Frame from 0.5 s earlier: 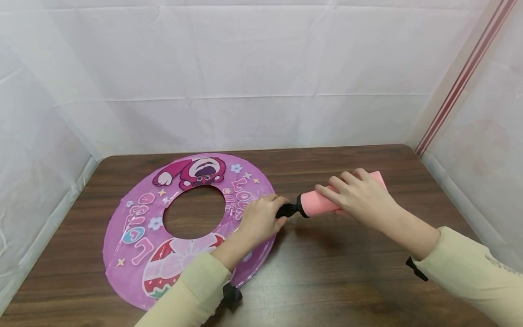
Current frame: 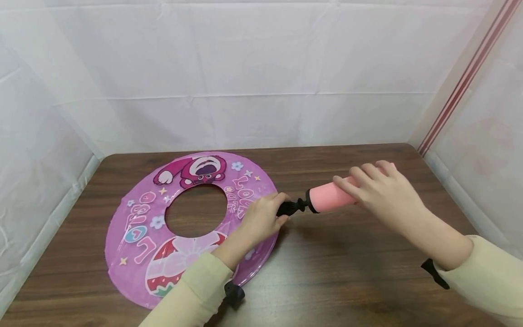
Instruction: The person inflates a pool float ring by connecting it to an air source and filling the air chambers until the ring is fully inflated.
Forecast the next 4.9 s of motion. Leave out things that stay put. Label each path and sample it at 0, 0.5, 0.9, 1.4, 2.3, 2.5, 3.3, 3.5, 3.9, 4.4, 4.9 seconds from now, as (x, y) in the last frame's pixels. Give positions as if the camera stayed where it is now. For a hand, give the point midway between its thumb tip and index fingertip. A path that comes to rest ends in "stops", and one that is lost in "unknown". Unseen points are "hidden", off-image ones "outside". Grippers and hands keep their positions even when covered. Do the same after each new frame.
pink hand air pump: (333, 195) (383, 173) (329, 196) (330, 198) (327, 200) (324, 200) (339, 201) (327, 204) (344, 198) (354, 203) (332, 210)
right hand: (340, 184) (396, 155) (337, 179) (338, 184) (336, 184) (332, 187) (349, 188) (336, 191) (351, 188) (364, 194) (337, 205)

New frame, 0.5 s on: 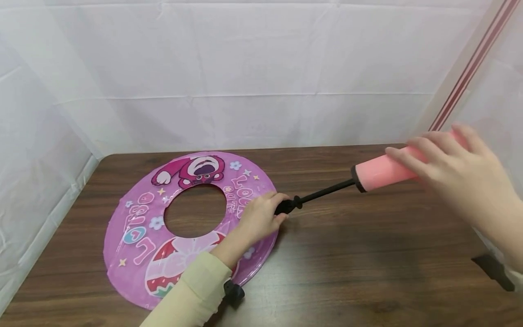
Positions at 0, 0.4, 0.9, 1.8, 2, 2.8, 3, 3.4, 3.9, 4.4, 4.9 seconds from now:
pink hand air pump: (380, 172) (327, 195) (328, 196) (325, 198) (322, 199) (338, 199) (326, 202) (343, 196) (352, 201) (330, 208) (394, 197)
right hand: (394, 154) (335, 178) (336, 182) (335, 183) (331, 186) (347, 187) (335, 190) (349, 187) (362, 192) (336, 204) (397, 191)

